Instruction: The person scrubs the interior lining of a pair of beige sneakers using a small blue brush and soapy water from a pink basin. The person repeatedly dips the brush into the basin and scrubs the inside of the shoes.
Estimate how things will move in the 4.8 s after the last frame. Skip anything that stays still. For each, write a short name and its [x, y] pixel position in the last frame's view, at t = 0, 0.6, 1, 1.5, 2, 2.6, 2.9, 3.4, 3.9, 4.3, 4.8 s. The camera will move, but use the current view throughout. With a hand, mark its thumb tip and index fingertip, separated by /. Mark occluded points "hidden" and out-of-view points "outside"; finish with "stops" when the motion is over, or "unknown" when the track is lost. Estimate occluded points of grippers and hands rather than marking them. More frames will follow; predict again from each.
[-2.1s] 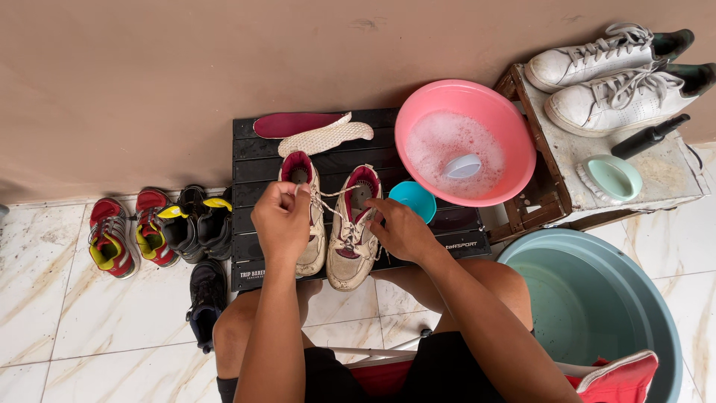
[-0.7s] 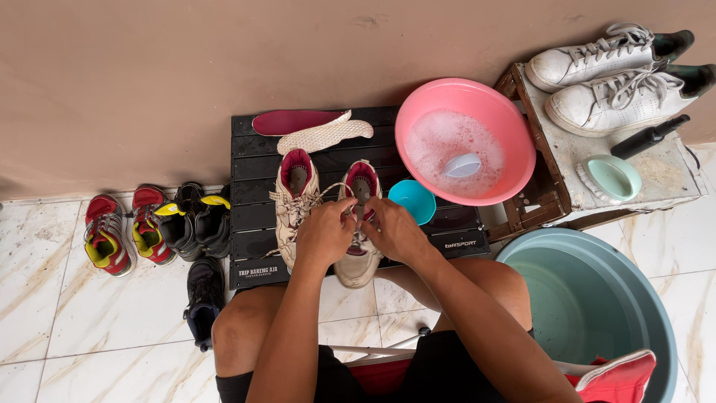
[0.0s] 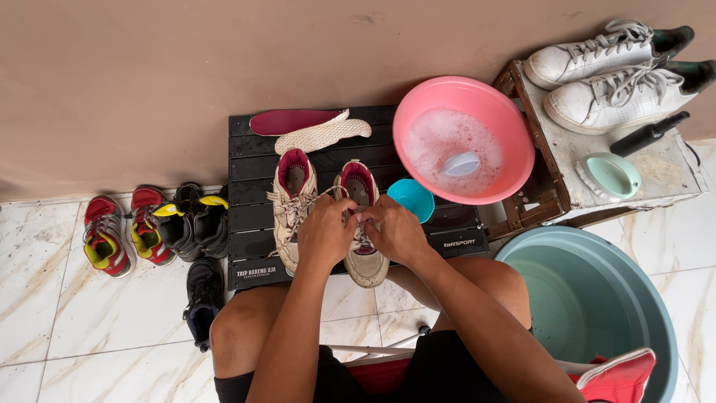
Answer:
beige shoelace: [361, 232] [362, 231] [372, 223] [368, 226] [362, 233] [362, 233] [372, 225] [362, 231] [374, 215] [366, 225] [375, 214]
left hand: [357, 216]/[355, 208] [353, 217]/[353, 212] [352, 218]/[352, 214] [351, 220]/[351, 216] [351, 218]/[351, 212] [352, 219]/[353, 212] [351, 218]/[351, 211] [350, 219]/[354, 210] [343, 228]/[353, 210] [346, 228]/[355, 210] [341, 221]/[354, 208]
right hand: [368, 225]/[362, 223] [367, 226]/[358, 220] [396, 210]/[392, 208] [374, 218]/[369, 212] [367, 225]/[361, 219] [368, 228]/[363, 223] [392, 206]/[386, 203] [367, 220]/[359, 214] [402, 187]/[394, 183] [376, 215]/[357, 201] [405, 175]/[401, 168]

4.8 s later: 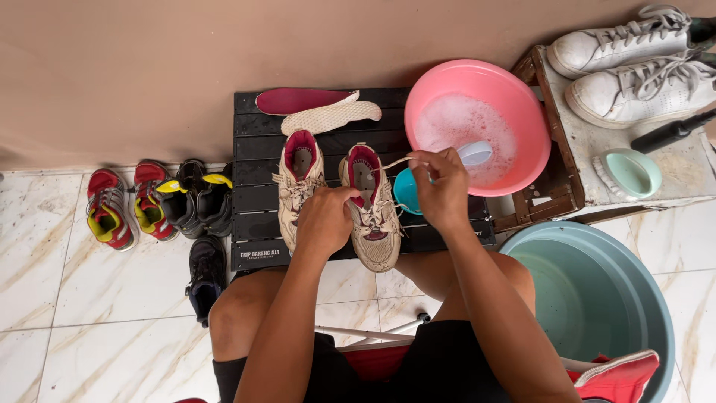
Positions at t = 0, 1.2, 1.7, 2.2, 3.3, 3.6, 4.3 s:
beige sneaker with red lining: [370, 208] [361, 215] [366, 215] [368, 214] [365, 217] stops
beige shoelace: [380, 201] [367, 217] [368, 219] [367, 221] [359, 218] [358, 218] [346, 212]
left hand: [345, 208]/[359, 195] [360, 219]/[361, 217] [363, 214]/[368, 212] [359, 224]/[357, 221] [352, 195]/[351, 193] [365, 214]/[366, 209] [321, 168]/[317, 166]
right hand: [413, 162]/[410, 155] [370, 201]/[367, 196] [378, 203]/[370, 197] [379, 212]/[373, 210] [371, 212]/[368, 211] [368, 206]/[362, 202] [366, 214]/[359, 205]

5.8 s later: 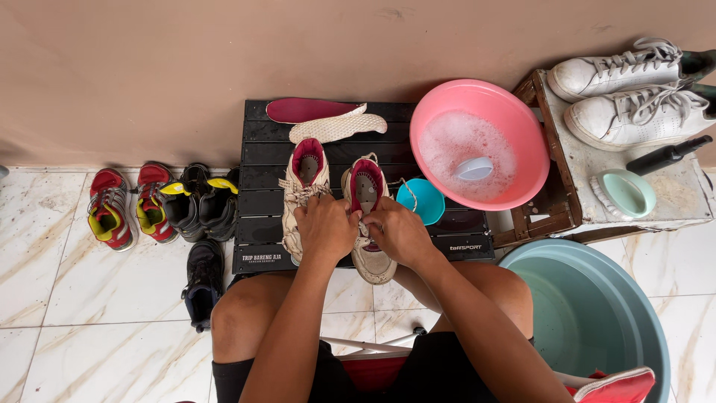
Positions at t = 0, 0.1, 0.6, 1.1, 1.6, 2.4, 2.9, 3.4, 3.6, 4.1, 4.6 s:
beige shoelace: [365, 229] [365, 231] [370, 230] [365, 231] [369, 230] [368, 235] [378, 222] [373, 227] [380, 219] [371, 230] [383, 216]
right hand: [373, 229]/[365, 226] [375, 226]/[368, 224] [383, 217]/[375, 215] [373, 225]/[364, 222] [379, 221]/[371, 221] [377, 224]/[373, 222] [396, 210]/[387, 197] [385, 214]/[379, 214] [406, 200]/[403, 199] [382, 217]/[374, 217] [403, 195]/[417, 158]

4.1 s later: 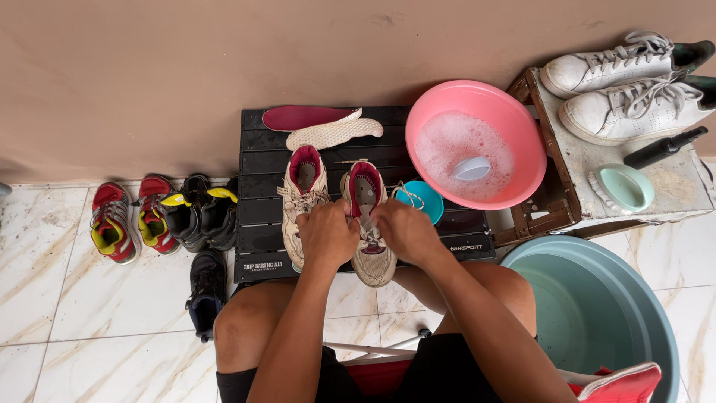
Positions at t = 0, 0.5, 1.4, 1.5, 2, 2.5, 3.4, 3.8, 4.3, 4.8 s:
beige shoelace: [371, 234] [382, 220] [367, 230] [367, 231] [378, 238] [375, 238] [374, 238] [360, 235] [374, 235] [371, 237]
left hand: [355, 220]/[347, 218] [358, 220]/[349, 209] [353, 230]/[359, 227] [355, 231]/[362, 224] [373, 242]/[373, 243] [371, 237]/[377, 236] [366, 229]/[368, 229] [345, 216]/[348, 216] [367, 232]/[371, 228] [365, 237]/[369, 237]
right hand: [381, 220]/[374, 221] [401, 198]/[414, 161] [381, 215]/[378, 210] [378, 216]/[374, 211] [384, 218]/[378, 213] [386, 223]/[370, 218] [384, 234]/[372, 215] [380, 226]/[372, 218] [380, 212]/[374, 213] [381, 214]/[376, 213]

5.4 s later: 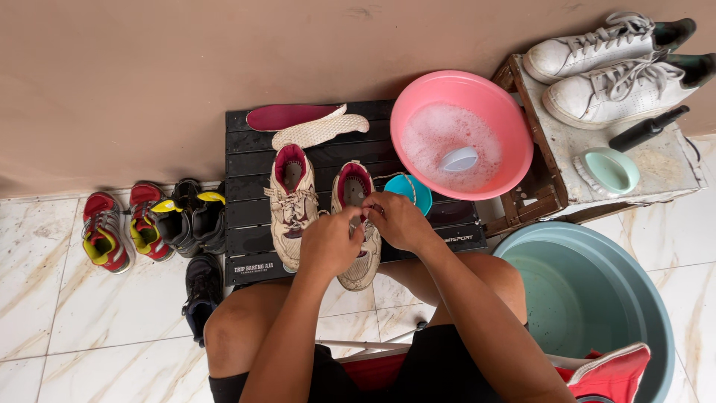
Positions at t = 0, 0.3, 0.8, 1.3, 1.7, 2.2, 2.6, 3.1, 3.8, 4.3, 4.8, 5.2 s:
beige shoelace: [364, 233] [359, 233] [362, 233] [351, 227] [362, 234] [353, 237] [335, 225] [347, 241] [351, 238] [350, 237] [355, 234] [347, 237]
left hand: [356, 228]/[357, 218] [346, 228]/[354, 228] [351, 231]/[358, 226] [329, 211]/[335, 210] [352, 231]/[358, 220] [342, 219]/[347, 219] [317, 203]/[297, 166] [335, 239]/[337, 236] [346, 222]/[334, 225] [335, 223]/[332, 223] stops
right hand: [368, 210]/[363, 210] [368, 209]/[363, 210] [369, 211]/[362, 211] [369, 210]/[363, 209] [368, 211]/[363, 210] [369, 211]/[364, 210] [369, 211]/[363, 210] [369, 210]/[361, 211] [356, 241]/[357, 241] [358, 239]/[357, 230] [372, 226]/[376, 223] [354, 236]/[355, 234]

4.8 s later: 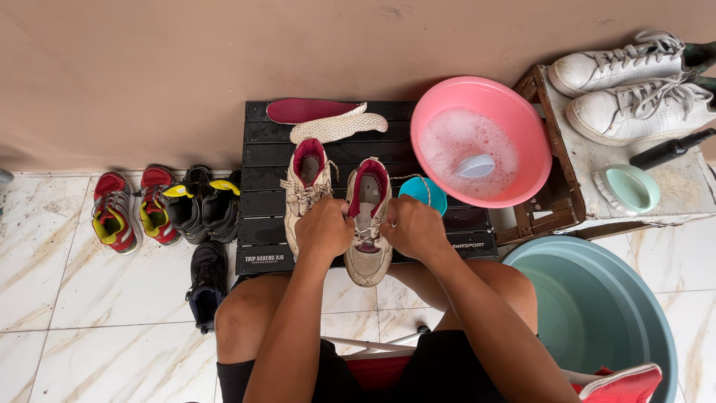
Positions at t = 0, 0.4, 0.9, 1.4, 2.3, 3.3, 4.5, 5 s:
beige shoelace: [370, 232] [362, 235] [383, 224] [368, 235] [376, 228] [387, 223] [384, 221] [372, 228]
right hand: [388, 225]/[392, 223] [369, 234]/[369, 232] [407, 206]/[409, 203] [374, 228]/[369, 227] [387, 213]/[384, 215] [408, 193]/[408, 190] [408, 205]/[405, 205] [376, 229]/[371, 224]

